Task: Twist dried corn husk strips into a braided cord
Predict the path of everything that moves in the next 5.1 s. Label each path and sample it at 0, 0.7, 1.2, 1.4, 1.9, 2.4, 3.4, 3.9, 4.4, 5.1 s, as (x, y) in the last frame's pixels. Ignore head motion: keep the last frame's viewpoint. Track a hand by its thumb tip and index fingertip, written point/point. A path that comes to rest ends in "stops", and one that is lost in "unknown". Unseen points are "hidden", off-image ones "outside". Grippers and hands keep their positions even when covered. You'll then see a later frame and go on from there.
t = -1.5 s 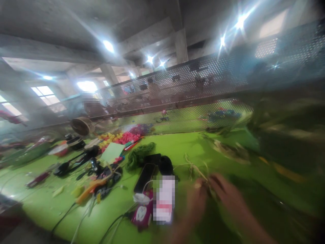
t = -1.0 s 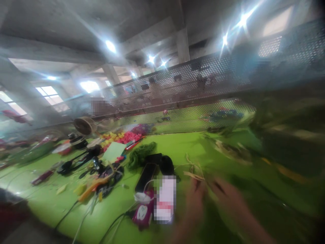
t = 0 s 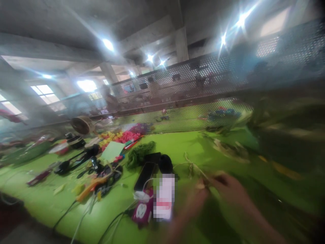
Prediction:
pale corn husk braid: (205, 176) (203, 176) (205, 178) (206, 178) (202, 177) (202, 177) (205, 180) (201, 175) (200, 175) (198, 174)
left hand: (209, 188)/(211, 183) (206, 184)/(206, 181) (211, 189)/(209, 185) (212, 190)/(211, 186) (205, 181)/(206, 180) (206, 181)/(208, 181) (211, 189)/(212, 192) (207, 184)/(209, 185) (205, 180)/(204, 182) (201, 178)/(201, 181)
right hand: (209, 178)/(209, 180) (209, 183)/(206, 176) (211, 179)/(213, 180) (211, 179)/(212, 181) (208, 179)/(209, 184) (207, 180)/(209, 185) (211, 180)/(211, 184) (207, 183)/(203, 178) (208, 182)/(207, 184) (209, 182)/(205, 177)

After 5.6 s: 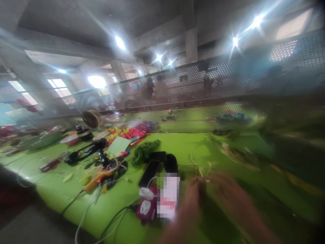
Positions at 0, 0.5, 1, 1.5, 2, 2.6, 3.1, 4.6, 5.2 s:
pale corn husk braid: (203, 176) (208, 178) (211, 180) (206, 177) (208, 179) (211, 180) (208, 180) (209, 181) (207, 179)
left hand: (205, 179)/(203, 183) (214, 186)/(214, 187) (219, 190)/(217, 191) (208, 181)/(206, 187) unknown

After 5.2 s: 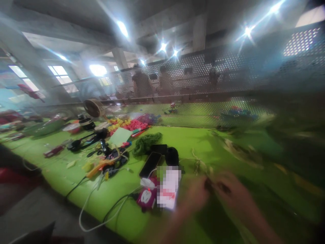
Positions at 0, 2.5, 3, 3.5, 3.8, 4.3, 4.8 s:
pale corn husk braid: (208, 174) (211, 179) (216, 180) (208, 176) (206, 175) (212, 177) (214, 179)
right hand: (216, 185)/(214, 188) (215, 183)/(214, 186) (220, 179)/(217, 180) (214, 182)/(212, 187) (220, 183)/(220, 192) (222, 178)/(222, 184) (219, 179)/(221, 186)

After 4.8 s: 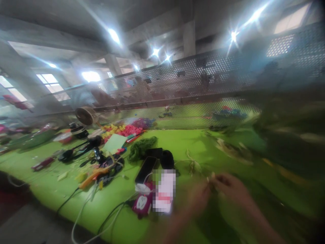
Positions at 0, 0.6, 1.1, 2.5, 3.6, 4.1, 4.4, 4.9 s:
pale corn husk braid: (208, 178) (204, 172) (203, 175) (210, 176) (203, 174) (208, 177) (209, 178) (203, 175)
left hand: (211, 184)/(215, 192) (203, 176)/(206, 184) (200, 174)/(201, 186) (214, 185)/(217, 191) (203, 175)/(205, 181) (213, 185)/(216, 189) (216, 191)/(217, 194) (203, 177)/(203, 181)
right hand: (212, 178)/(214, 185) (220, 170)/(219, 168) (212, 180)/(210, 178) (214, 176)/(213, 179) (212, 176)/(210, 178) (212, 177)/(212, 181) (213, 177)/(212, 181) (209, 180)/(211, 186)

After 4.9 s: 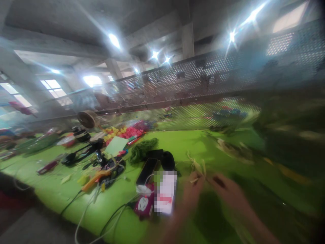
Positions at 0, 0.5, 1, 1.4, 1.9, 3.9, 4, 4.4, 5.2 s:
pale corn husk braid: (203, 175) (205, 175) (208, 179) (203, 175) (203, 175) (206, 176) (207, 176) (203, 174) (210, 176)
left hand: (204, 177)/(204, 182) (208, 180)/(209, 184) (211, 183)/(211, 187) (204, 176)/(206, 178) (209, 182)/(211, 182) (212, 182)/(213, 182) (212, 182)/(213, 183) (205, 183)/(208, 182) (216, 188)/(215, 185)
right hand: (210, 180)/(211, 186) (211, 178)/(210, 181) (213, 177)/(213, 181) (208, 180)/(211, 189) (208, 180)/(208, 184) (213, 179)/(212, 182) (214, 178)/(213, 180) (214, 178)/(211, 175) (216, 174)/(217, 177)

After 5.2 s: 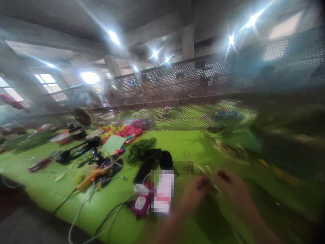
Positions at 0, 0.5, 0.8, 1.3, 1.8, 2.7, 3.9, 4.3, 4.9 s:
pale corn husk braid: (207, 176) (206, 175) (206, 176) (201, 174) (200, 176) (199, 174) (206, 181) stops
left hand: (213, 187)/(212, 184) (212, 188)/(208, 182) (214, 188)/(212, 185) (202, 178)/(200, 176) (200, 176)/(198, 177) (204, 179)/(203, 178) (213, 190)/(212, 185) unknown
right hand: (214, 174)/(214, 177) (209, 179)/(210, 184) (211, 177)/(213, 185) (209, 177)/(205, 178) (205, 183)/(201, 183) (210, 178)/(208, 179) (208, 182)/(208, 181) (208, 184)/(206, 180) (214, 177)/(215, 176)

